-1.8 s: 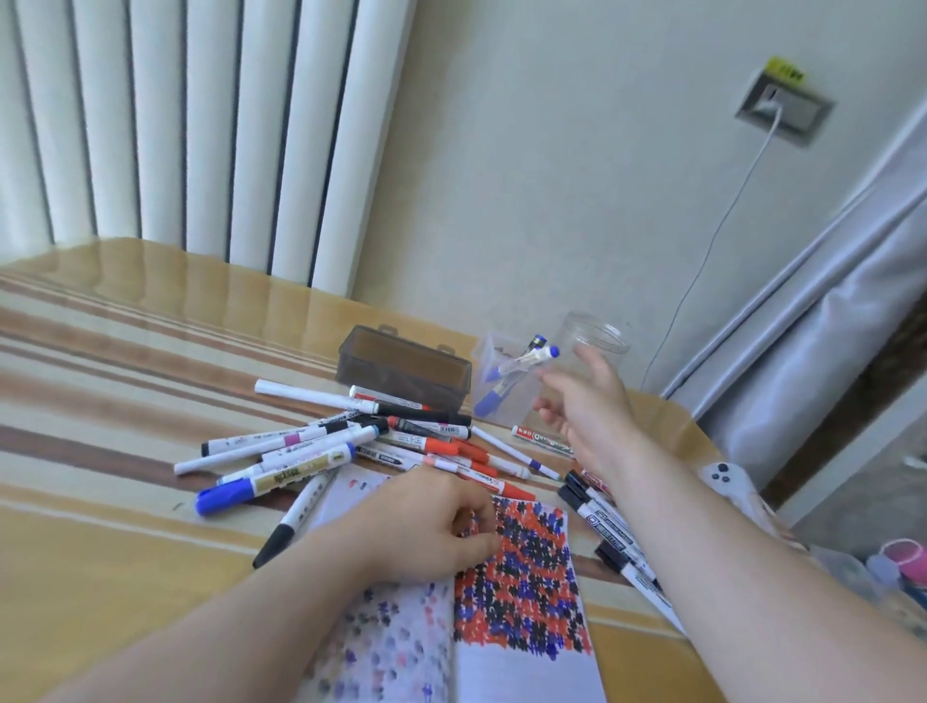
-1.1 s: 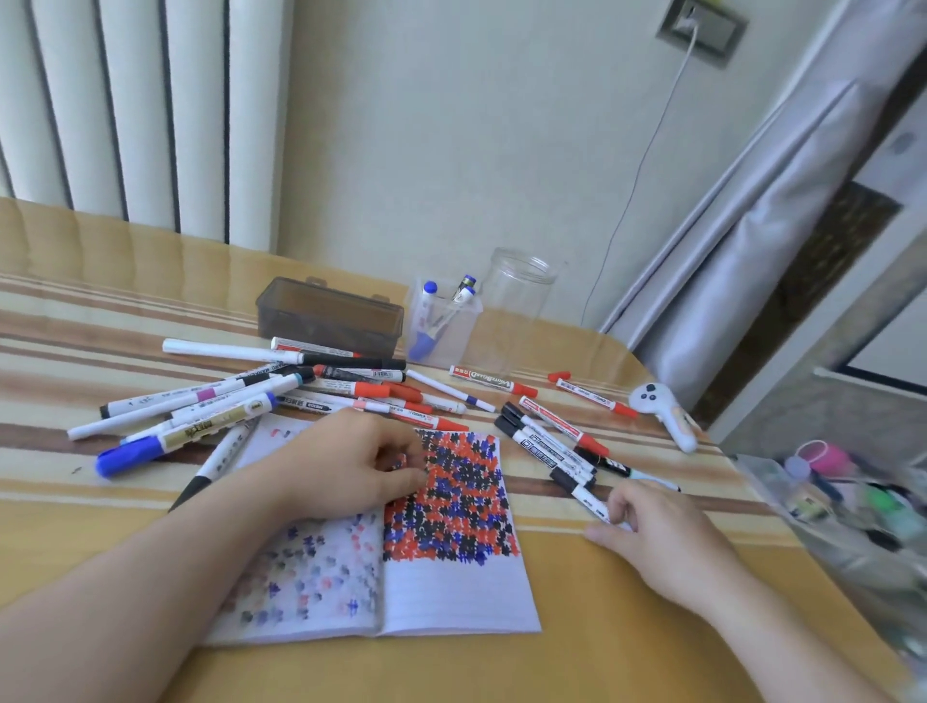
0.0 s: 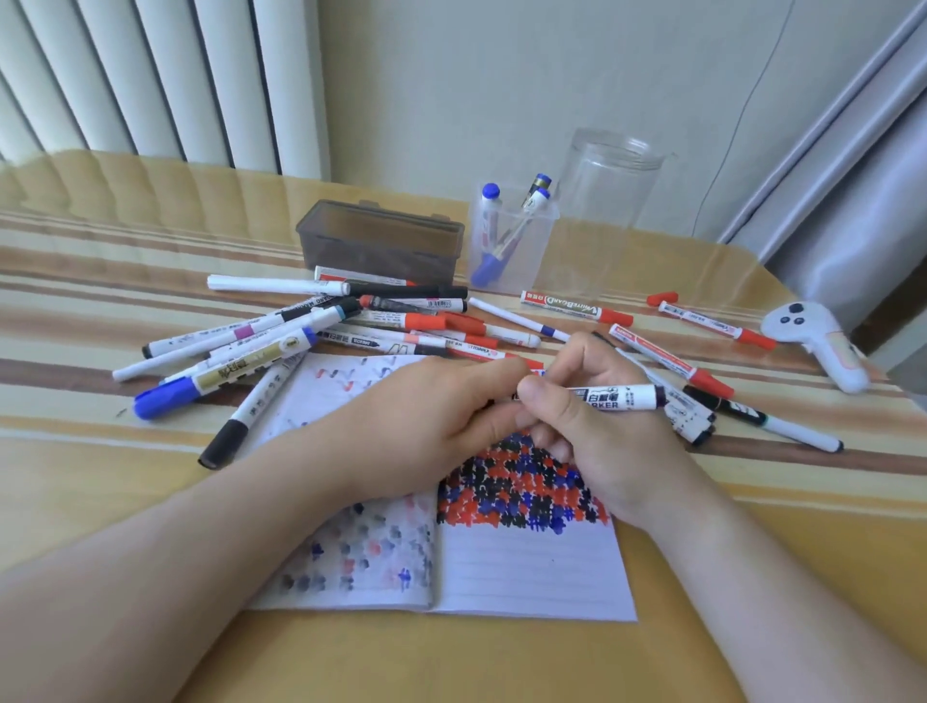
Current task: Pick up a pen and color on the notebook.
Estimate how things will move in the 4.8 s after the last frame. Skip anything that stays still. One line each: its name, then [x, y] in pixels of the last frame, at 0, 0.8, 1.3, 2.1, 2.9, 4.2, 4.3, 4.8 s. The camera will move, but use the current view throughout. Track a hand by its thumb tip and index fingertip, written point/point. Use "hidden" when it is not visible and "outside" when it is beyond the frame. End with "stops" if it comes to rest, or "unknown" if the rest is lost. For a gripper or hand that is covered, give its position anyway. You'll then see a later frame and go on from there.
white marker with black cap and bold label: [594, 397] [706, 446] [694, 508] [687, 509] [691, 504] [588, 464] [580, 439] [497, 262]
left hand: [529, 405]/[517, 415] [506, 458]/[552, 452] [511, 453]/[557, 467] [512, 453]/[557, 467] [494, 421]/[561, 408] [536, 420]/[533, 437] [524, 394]/[513, 421] [479, 391]/[438, 395]
right hand: [522, 382]/[550, 400] [616, 462]/[633, 462] [596, 514]/[627, 523] [597, 515]/[631, 528] [602, 515]/[638, 526] [584, 480]/[575, 458] [574, 461]/[562, 436] [507, 267]/[473, 246]

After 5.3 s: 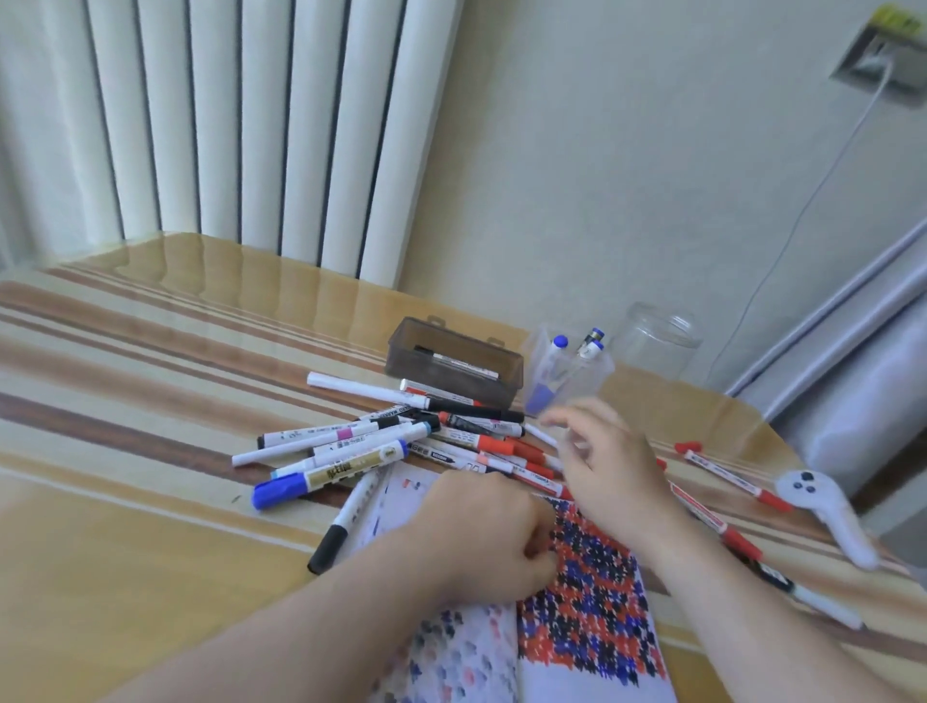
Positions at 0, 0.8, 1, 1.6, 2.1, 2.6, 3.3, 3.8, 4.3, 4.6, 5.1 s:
white marker with black cap: [663, 534] [658, 533] [630, 530] [653, 545] [776, 635] [749, 657] [751, 659] [757, 658] [773, 652] [699, 613] [661, 604]
left hand: [562, 544]/[519, 535] [565, 565]/[569, 555] [600, 546]/[588, 470] [604, 547]/[611, 542] [576, 577]/[600, 588] [572, 588]/[606, 598] [573, 588]/[605, 598] [575, 589]/[604, 598] [573, 539]/[594, 494] [588, 585]/[608, 548] [605, 592]/[616, 568]
right hand: [570, 440]/[539, 424] [694, 569]/[729, 587] [673, 572]/[698, 579] [621, 523]/[628, 544] [693, 640]/[716, 637] [668, 657]/[705, 679] [663, 656]/[704, 682] [669, 655]/[707, 679] [740, 644]/[724, 629] [752, 634]/[690, 604] [682, 629]/[675, 607]

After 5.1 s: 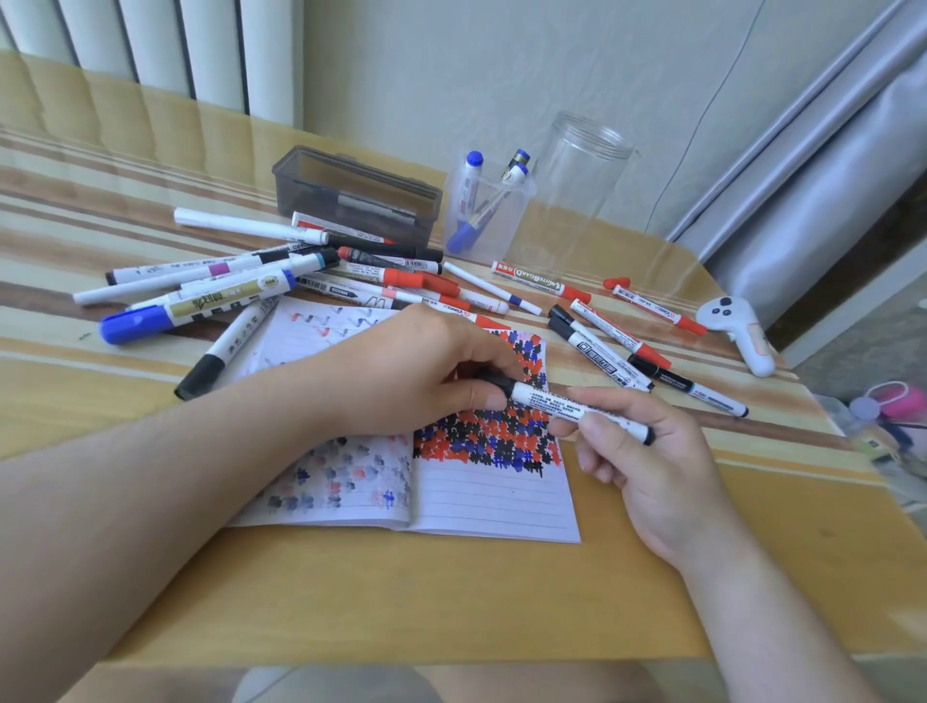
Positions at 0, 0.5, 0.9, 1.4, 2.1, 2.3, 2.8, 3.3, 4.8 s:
white marker with black cap: [565, 409] [495, 348] [443, 212] [368, 221] stops
white marker with black cap: [595, 357] [595, 357] [595, 357] [595, 357] [611, 344] [526, 355] [555, 330] [663, 380] [652, 441]
left hand: [502, 394]/[516, 374] [471, 274]/[451, 316] [432, 352]/[431, 350] [443, 365]/[449, 362] [454, 364]/[455, 359] [493, 341]/[503, 309] [493, 336]/[515, 333] [470, 383]/[498, 388] [469, 393]/[500, 403]
right hand: [573, 419]/[567, 399] [465, 346]/[480, 334] [447, 209]/[435, 196] [548, 333]/[538, 328] [641, 392]/[645, 390] [571, 397]/[576, 383] [490, 326]/[472, 308] [568, 408]/[584, 405] [570, 448]/[596, 458]

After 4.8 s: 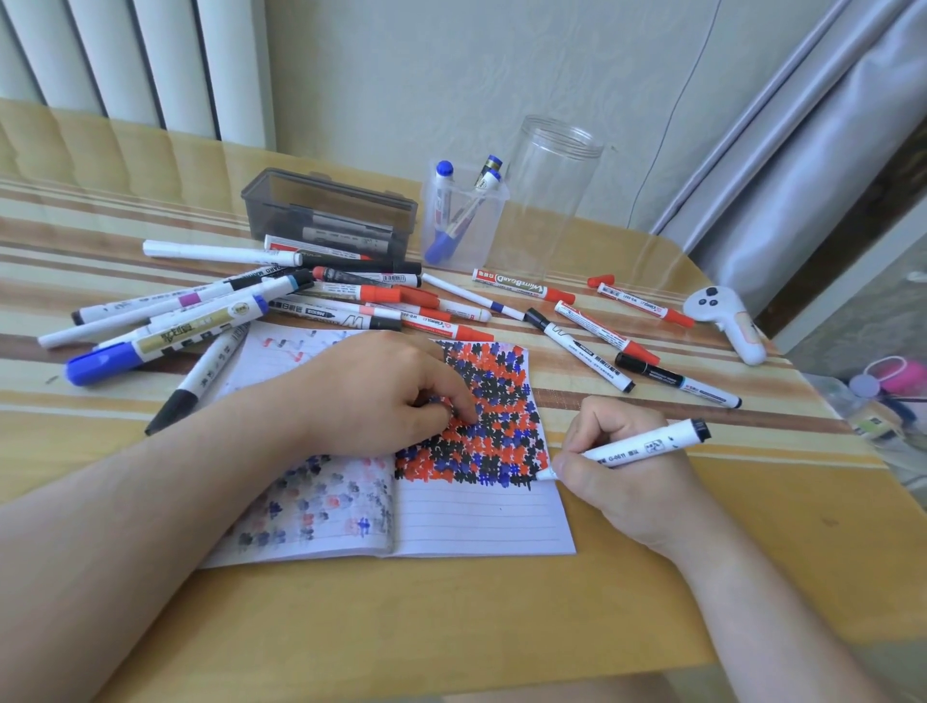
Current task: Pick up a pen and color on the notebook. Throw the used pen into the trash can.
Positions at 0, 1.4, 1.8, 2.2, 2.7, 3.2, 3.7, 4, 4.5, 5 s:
white marker with black cap: [630, 449] [643, 436] [560, 415] [554, 424] outside outside hidden hidden hidden hidden
black-capped marker labelled WHITEBOARD: [579, 351] [579, 351] [579, 351] [579, 351] [579, 351] [579, 351] [579, 351] [575, 348] [527, 359] [563, 357]
left hand: [451, 407]/[485, 415] [453, 381]/[481, 317] [479, 425]/[494, 391] [490, 349]/[491, 387] outside outside outside [506, 380]/[517, 378] [490, 350]/[495, 299] [500, 359]/[516, 347]
right hand: [557, 457]/[585, 465] [565, 441]/[596, 427] [626, 415]/[553, 398] [546, 442]/[555, 422] outside outside outside [618, 378]/[613, 347] [530, 365]/[531, 354] [512, 334]/[513, 352]

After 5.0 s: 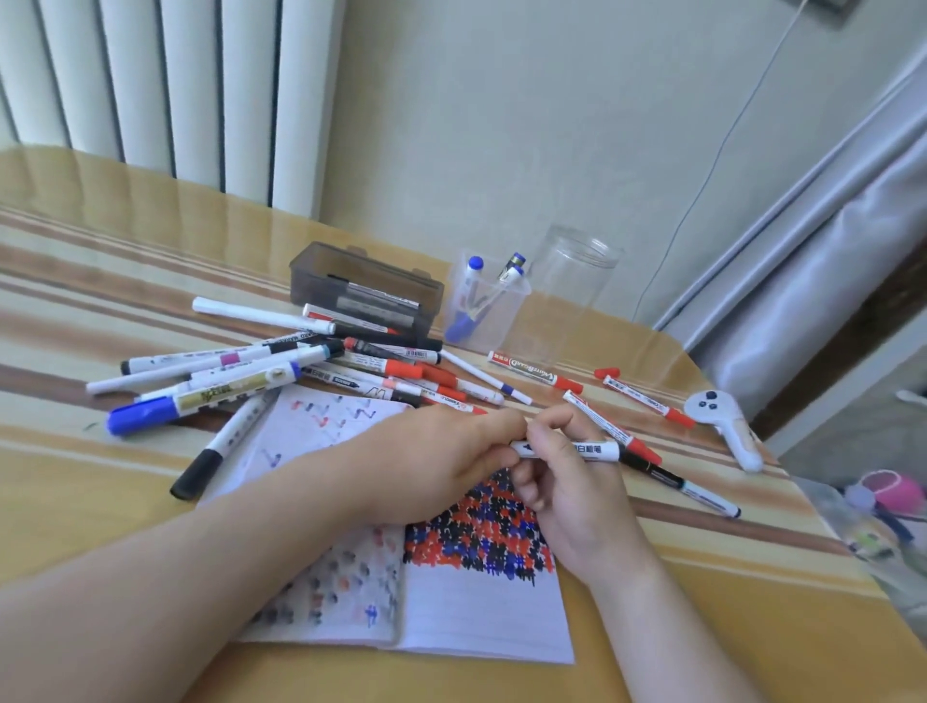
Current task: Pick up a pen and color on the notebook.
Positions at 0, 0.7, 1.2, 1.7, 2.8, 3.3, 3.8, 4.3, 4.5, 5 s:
black-capped marker labelled WHITEBOARD: [572, 451] [633, 558] [637, 552] [638, 551] [623, 515] [576, 499] [513, 478] [486, 361] [415, 332] [371, 304]
left hand: [516, 452]/[531, 441] [507, 514]/[536, 500] [510, 514]/[538, 501] [512, 512]/[539, 497] [496, 491]/[526, 415] [517, 498]/[534, 453] [495, 393]/[504, 429] [426, 401]/[397, 411] [444, 448]/[410, 446] [453, 448]/[416, 444]
right hand: [529, 428]/[529, 446] [561, 556]/[587, 560] [567, 558]/[596, 571] [573, 561]/[599, 569] [632, 522]/[589, 496] [611, 512]/[593, 502] [499, 485]/[525, 493] [518, 325]/[511, 347] [417, 305]/[423, 331] [491, 358]/[479, 351]

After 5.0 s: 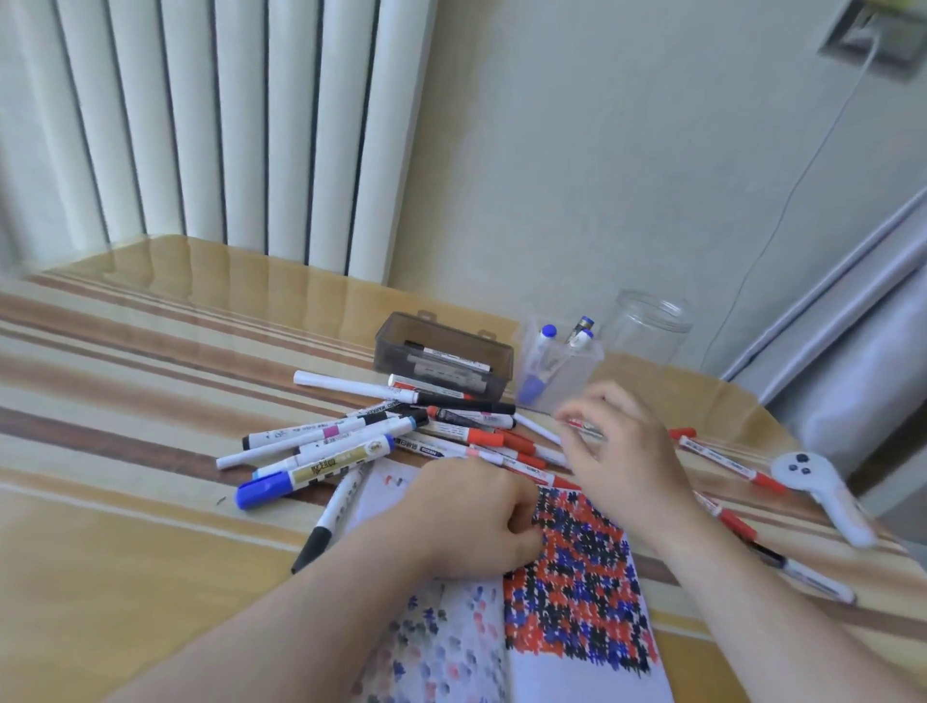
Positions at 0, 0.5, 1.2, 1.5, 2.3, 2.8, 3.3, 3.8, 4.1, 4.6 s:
white marker with long black cap and blue band: [797, 571] [790, 570] [757, 586] [660, 597] [728, 593] [830, 670] [812, 693] stops
left hand: [542, 524]/[504, 518] [588, 580]/[548, 571] [585, 567]/[573, 560] [620, 581]/[606, 529] [625, 551]/[622, 561] [594, 604]/[624, 583] [599, 598]/[631, 591] [600, 601]/[631, 591] [599, 602]/[630, 592] [568, 561]/[621, 567]
right hand: [572, 429]/[561, 422] [753, 576]/[768, 557] [728, 574]/[747, 582] [607, 573]/[609, 559] [626, 529]/[643, 546] [694, 641]/[713, 637] [691, 655]/[717, 666] [684, 664]/[712, 674] [687, 656]/[716, 669] [690, 656]/[719, 670]

